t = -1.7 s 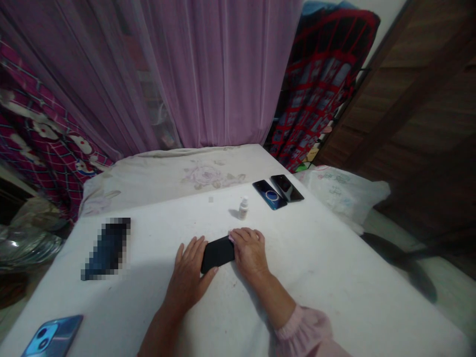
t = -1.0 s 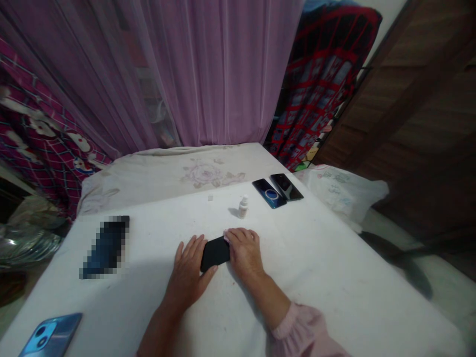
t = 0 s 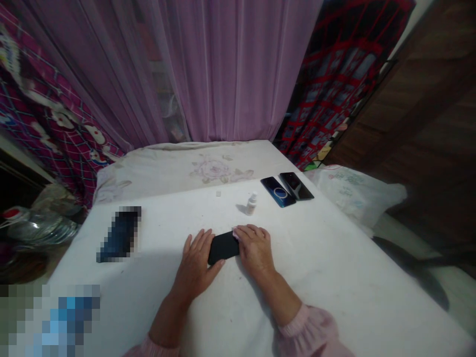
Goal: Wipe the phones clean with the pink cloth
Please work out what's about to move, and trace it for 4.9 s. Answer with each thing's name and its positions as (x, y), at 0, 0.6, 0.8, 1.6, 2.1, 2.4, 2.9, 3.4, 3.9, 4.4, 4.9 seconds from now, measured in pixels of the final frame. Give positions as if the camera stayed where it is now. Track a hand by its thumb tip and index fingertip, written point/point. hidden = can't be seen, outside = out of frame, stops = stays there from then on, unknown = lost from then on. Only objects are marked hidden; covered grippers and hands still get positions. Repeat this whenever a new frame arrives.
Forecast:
small pink cloth: (235, 234) (233, 236) (237, 233) (238, 240) (236, 233) (242, 242) (238, 231) (242, 244) (241, 242) (237, 235) (244, 247)
right hand: (241, 239)/(232, 230) (238, 242)/(229, 233) (243, 239)/(234, 229) (239, 241)/(235, 241) (237, 233)/(232, 231) (245, 243)/(240, 246) (237, 231)/(234, 232) (241, 245)/(238, 247) (241, 242)/(237, 245) (237, 235)/(233, 236) (242, 249)/(242, 252)

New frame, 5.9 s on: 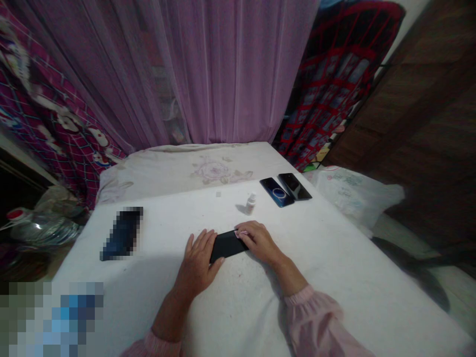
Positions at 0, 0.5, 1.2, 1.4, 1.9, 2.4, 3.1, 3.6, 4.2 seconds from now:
small pink cloth: (239, 233) (246, 244) (242, 236) (246, 244) (240, 232) (239, 230) (241, 230) (239, 230) (226, 235)
right hand: (240, 233)/(236, 236) (245, 244)/(245, 250) (242, 236)/(239, 240) (244, 245)/(245, 250) (241, 231)/(236, 233) (240, 229)/(236, 231) (240, 229)/(236, 229) (238, 228)/(235, 229) (228, 233)/(223, 234)

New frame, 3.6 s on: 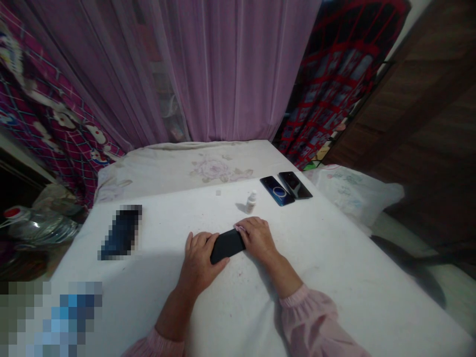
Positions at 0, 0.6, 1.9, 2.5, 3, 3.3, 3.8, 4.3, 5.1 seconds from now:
small pink cloth: (239, 228) (226, 233) (232, 228) (240, 226) (226, 233) (244, 227) (248, 239) (246, 236) (243, 229)
right hand: (239, 227)/(236, 228) (228, 232)/(223, 232) (234, 229)/(230, 229) (242, 226)/(238, 226) (229, 232)/(224, 231) (245, 226)/(240, 226) (249, 235)/(247, 238) (245, 230)/(244, 233) (245, 229)/(240, 228)

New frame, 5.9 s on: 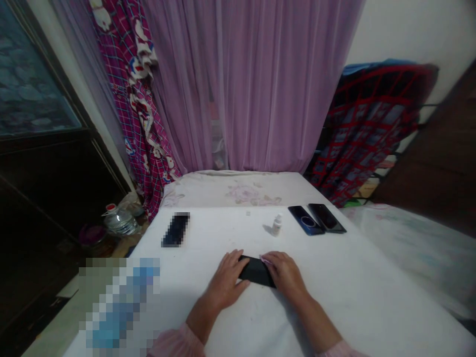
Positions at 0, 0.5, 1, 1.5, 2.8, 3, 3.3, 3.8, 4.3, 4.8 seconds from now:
black smartphone: (257, 272) (256, 273) (262, 275) (262, 274) (266, 265) (250, 252) (252, 260) (254, 264) stops
small pink cloth: (265, 261) (250, 256) (258, 260) (262, 258) (286, 272) (286, 270) (276, 256) (249, 238) (253, 243) (281, 281)
left hand: (246, 282)/(251, 261) (244, 278)/(252, 276) (244, 279)/(253, 277) (245, 279)/(255, 277) (260, 276)/(260, 257) (251, 263)/(242, 245) (253, 278)/(251, 258) (248, 281)/(252, 265) (249, 280)/(254, 266) (253, 280)/(256, 265)
right hand: (267, 260)/(259, 259) (248, 256)/(242, 257) (258, 260)/(251, 261) (262, 260)/(255, 260) (285, 268)/(281, 273) (283, 267)/(279, 270) (274, 252)/(270, 252) (248, 236)/(246, 237) (252, 242)/(250, 243) (278, 278)/(274, 281)

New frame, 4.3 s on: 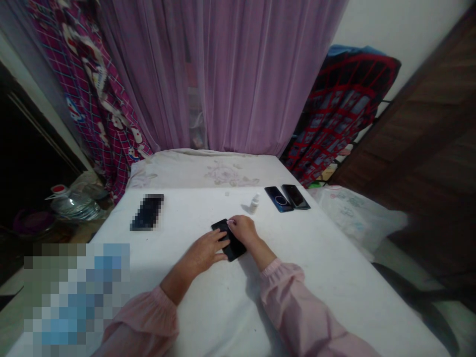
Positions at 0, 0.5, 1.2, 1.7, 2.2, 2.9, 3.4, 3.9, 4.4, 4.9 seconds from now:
small pink cloth: (231, 222) (254, 253) (267, 234) (258, 236) (243, 240) (239, 246) (240, 247) (243, 232) (247, 228) (243, 235)
left hand: (225, 256)/(231, 243) (229, 255)/(233, 242) (232, 244)/(223, 230) (221, 254)/(216, 236) (224, 257)/(219, 237) stops
right hand: (230, 221)/(228, 223) (252, 251)/(248, 254) (267, 228)/(264, 224) (258, 229)/(257, 230) (255, 235)/(249, 237) (241, 242)/(236, 235) (241, 241)/(236, 235) (247, 233)/(241, 230) (252, 230)/(246, 225) (248, 238)/(241, 234)

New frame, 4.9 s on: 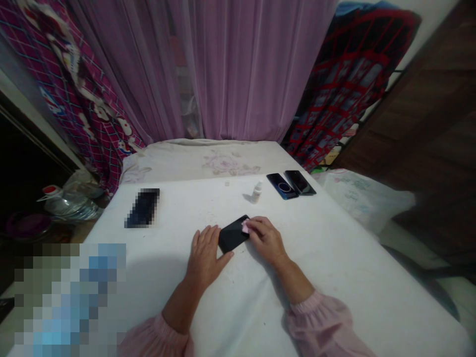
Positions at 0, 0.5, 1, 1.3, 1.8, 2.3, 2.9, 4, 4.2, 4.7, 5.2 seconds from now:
black smartphone: (234, 234) (234, 233) (235, 234) (234, 232) (234, 235) (235, 235) (234, 234) (233, 236) (232, 239) (232, 243) (234, 244)
small pink cloth: (246, 226) (246, 226) (251, 227) (235, 238) (244, 229) (249, 226) (247, 228) (245, 232) (248, 232) (244, 230) (245, 228)
right hand: (252, 229)/(244, 225) (249, 230)/(242, 226) (253, 228)/(249, 226) (237, 241)/(231, 239) (246, 232)/(241, 230) (251, 230)/(246, 228) (251, 229)/(244, 227) (248, 233)/(241, 232) (253, 231)/(246, 229) (246, 229)/(240, 228) (249, 227)/(244, 226)

